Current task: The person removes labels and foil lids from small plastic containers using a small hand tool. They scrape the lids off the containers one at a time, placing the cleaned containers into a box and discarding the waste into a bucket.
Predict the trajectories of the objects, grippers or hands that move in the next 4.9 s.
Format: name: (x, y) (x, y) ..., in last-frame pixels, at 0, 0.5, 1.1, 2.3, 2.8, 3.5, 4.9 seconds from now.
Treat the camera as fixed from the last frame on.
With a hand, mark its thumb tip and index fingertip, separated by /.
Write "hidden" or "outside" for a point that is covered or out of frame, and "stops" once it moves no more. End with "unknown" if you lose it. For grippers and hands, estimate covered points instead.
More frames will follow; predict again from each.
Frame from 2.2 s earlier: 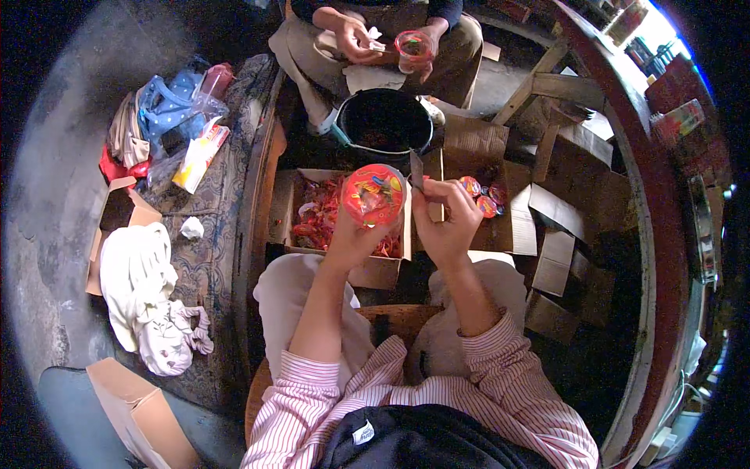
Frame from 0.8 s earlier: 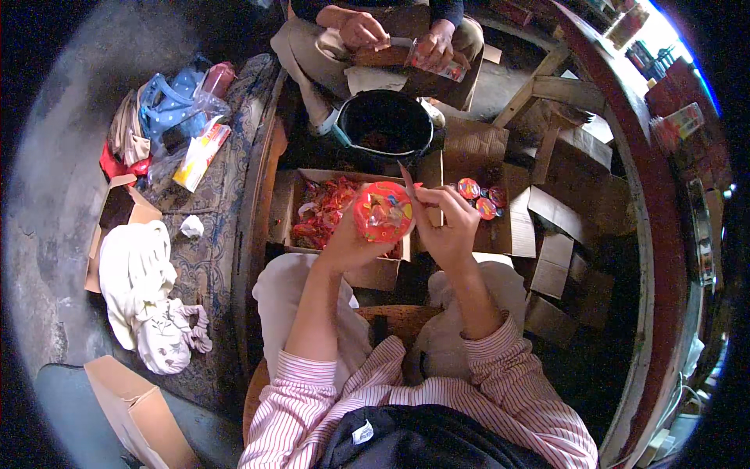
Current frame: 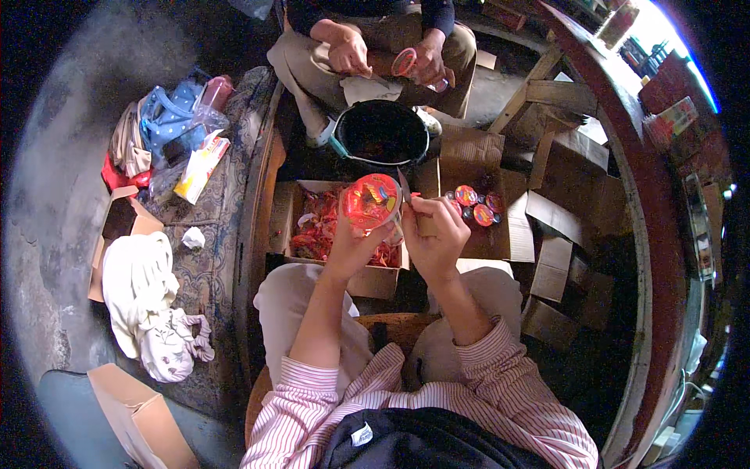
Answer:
clear plastic cup with red foil lid: (373, 204) (374, 208) (372, 206) (365, 223) (363, 220) (373, 222) (368, 216)
small knife: (405, 191) (403, 191) (412, 185) (394, 214) (393, 198) (402, 186) (398, 191)
left hand: (392, 220)/(372, 188) (396, 230)/(380, 193) (379, 220)/(371, 188) (380, 235)/(367, 209) (383, 236)/(370, 208) (380, 241)/(372, 206) (385, 233)/(373, 201)
right hand: (407, 206)/(415, 203) (405, 208)/(414, 205) (410, 200)/(418, 198) (390, 223)/(401, 214) (395, 216)/(403, 212) (406, 205)/(410, 194) (402, 209)/(407, 204)

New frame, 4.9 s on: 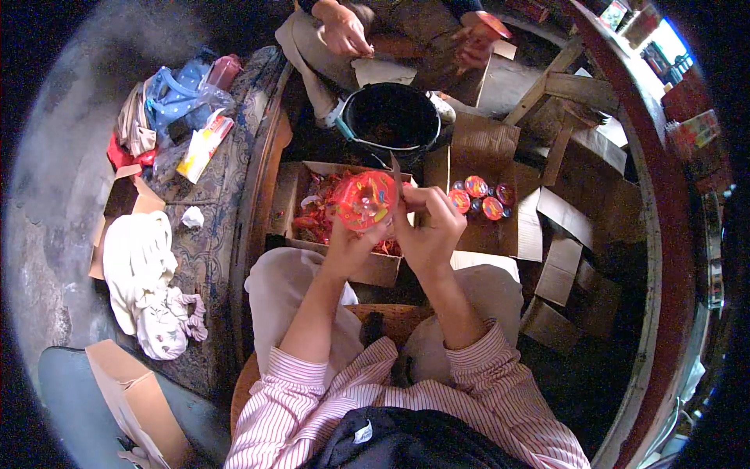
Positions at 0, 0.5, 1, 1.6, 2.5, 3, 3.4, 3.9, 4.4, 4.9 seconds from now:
left hand: (383, 222)/(372, 187) (376, 219)/(369, 185) (377, 221)/(371, 187) (378, 223)/(370, 188) (360, 213)/(357, 181) (375, 216)/(364, 184) (380, 213)/(373, 185) (392, 221)/(387, 196) (390, 219)/(390, 201) (392, 225)/(389, 193)

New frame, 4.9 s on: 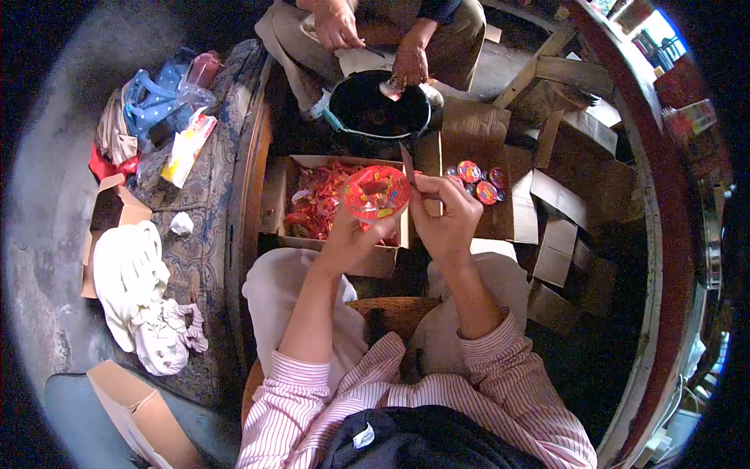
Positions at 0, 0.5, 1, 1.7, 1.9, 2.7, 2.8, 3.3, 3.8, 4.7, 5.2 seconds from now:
clear plastic cup with red foil lid: (376, 196) (378, 190) (373, 193) (374, 197) (374, 199) (366, 188) (360, 190) (364, 190) (366, 192) (359, 193) (367, 190)
small knife: (409, 169) (409, 170) (413, 166) (405, 173) (405, 174) (401, 167) (394, 169) (396, 168) (399, 167) (392, 170) (402, 161)
left hand: (393, 218)/(388, 185) (391, 219)/(385, 188) (392, 217)/(386, 182) (395, 222)/(383, 182) (394, 226)/(384, 182) (379, 213)/(361, 171) (379, 213)/(361, 176) (385, 212)/(371, 181) (384, 216)/(373, 183) (380, 220)/(371, 184) (380, 214)/(358, 170)
right hand: (414, 190)/(417, 178) (415, 191)/(418, 180) (417, 188)/(423, 179) (413, 194)/(417, 184) (415, 193)/(417, 183) (404, 188)/(409, 178) (401, 189)/(406, 178) (396, 192)/(404, 179) (404, 189)/(407, 177) (397, 194)/(401, 181) (406, 185)/(411, 174)

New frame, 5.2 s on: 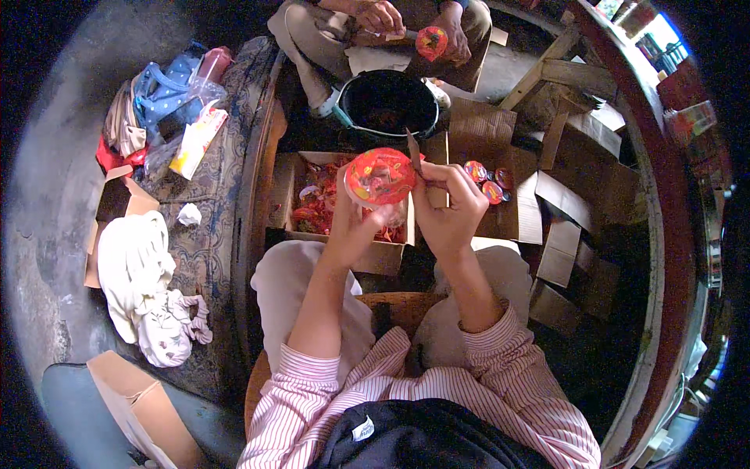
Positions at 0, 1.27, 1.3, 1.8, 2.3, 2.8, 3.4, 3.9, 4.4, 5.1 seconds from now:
clear plastic cup with red foil lid: (380, 183) (380, 183) (380, 183) (377, 182) (380, 185) (376, 183) (321, 167) (305, 174) (347, 175) (372, 189)
small knife: (415, 155) (411, 159) (411, 158) (417, 155) (411, 160) (417, 155) (397, 156) (376, 186) (410, 156) (397, 177)
left hand: (392, 206)/(371, 163) (395, 205)/(387, 177) (395, 208)/(387, 178) (382, 195)/(378, 163) (392, 204)/(390, 173) (393, 201)/(376, 164) (312, 169)/(305, 147) (291, 172)/(277, 153) (375, 187)/(323, 144) (398, 216)/(360, 151)
right hand: (419, 178)/(424, 167) (414, 182)/(420, 171) (415, 182)/(421, 171) (415, 180)/(422, 169) (415, 183)/(421, 173) (419, 179)/(424, 169) (402, 179)/(403, 162) (382, 190)/(387, 156) (422, 173)/(426, 153) (422, 187)/(417, 178)

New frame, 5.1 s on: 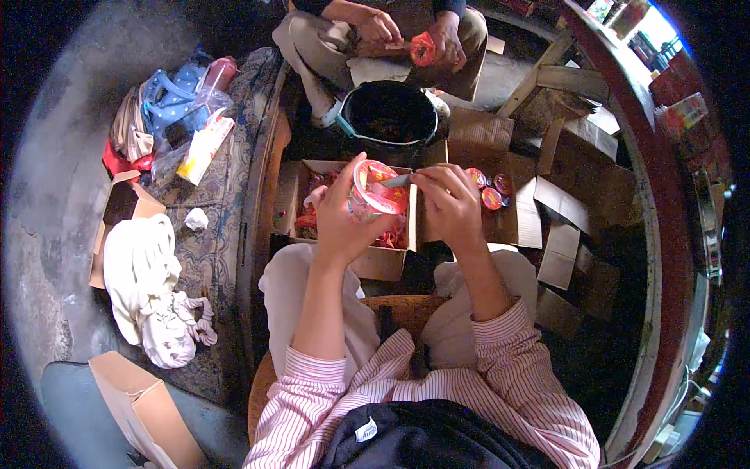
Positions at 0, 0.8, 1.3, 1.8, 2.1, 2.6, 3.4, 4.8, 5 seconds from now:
clear plastic cup with red foil lid: (375, 192) (380, 192) (380, 194) (380, 197) (384, 195) (380, 191) (383, 193) (384, 200) (386, 203)
left hand: (400, 218)/(363, 156) (403, 215)/(368, 156) (403, 218)/(372, 164) (399, 217)/(381, 171) (400, 217)/(383, 170) (399, 216)/(369, 163) (403, 220)/(378, 170) (401, 225)/(382, 182) (403, 228)/(387, 184)
right hand: (422, 190)/(418, 181) (414, 189)/(409, 160) (413, 194)/(410, 163) (417, 195)/(414, 164) (419, 189)/(429, 147) (424, 191)/(417, 158) (424, 188)/(428, 151) (420, 192)/(418, 158) (418, 193)/(416, 161)

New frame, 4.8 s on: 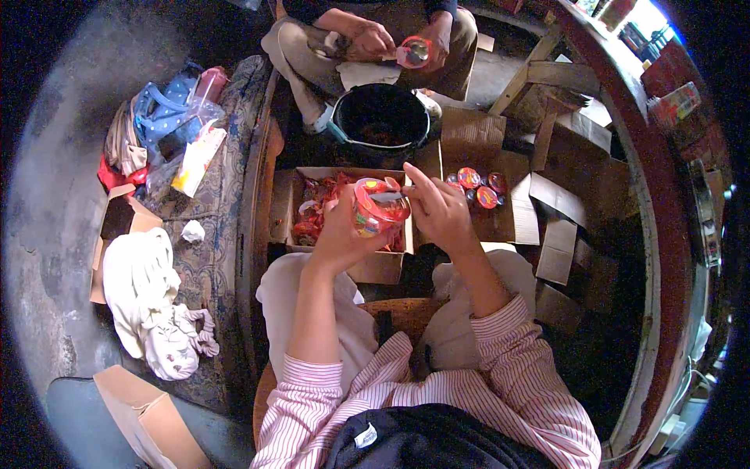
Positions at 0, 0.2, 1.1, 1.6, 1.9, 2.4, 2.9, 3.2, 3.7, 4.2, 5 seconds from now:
clear plastic cup with red foil lid: (379, 206) (380, 209) (376, 196) (370, 194) (379, 195) (385, 198) (387, 202) (392, 216) (380, 198) (376, 204) (315, 182)
small knife: (391, 196) (393, 198) (404, 180) (415, 187) (412, 162) (421, 183) (427, 182) (426, 159) (398, 171) (390, 161) (386, 171)
left hand: (396, 230)/(375, 187) (398, 233)/(380, 190) (391, 222)/(367, 180) (386, 217)/(363, 177) (389, 219)/(367, 177) (392, 224)/(374, 181) (390, 228)/(378, 189) (396, 240)/(387, 198) (391, 226)/(379, 184) (384, 225)/(374, 189) (342, 193)/(314, 170)
right hand: (414, 197)/(410, 163) (412, 197)/(408, 166) (421, 194)/(426, 153) (422, 192)/(427, 161) (414, 190)/(417, 179) (410, 190)/(419, 185) (418, 187)/(425, 182) (431, 174)/(439, 171) (397, 182)/(402, 178) (395, 184)/(393, 172) (393, 186)/(393, 182)

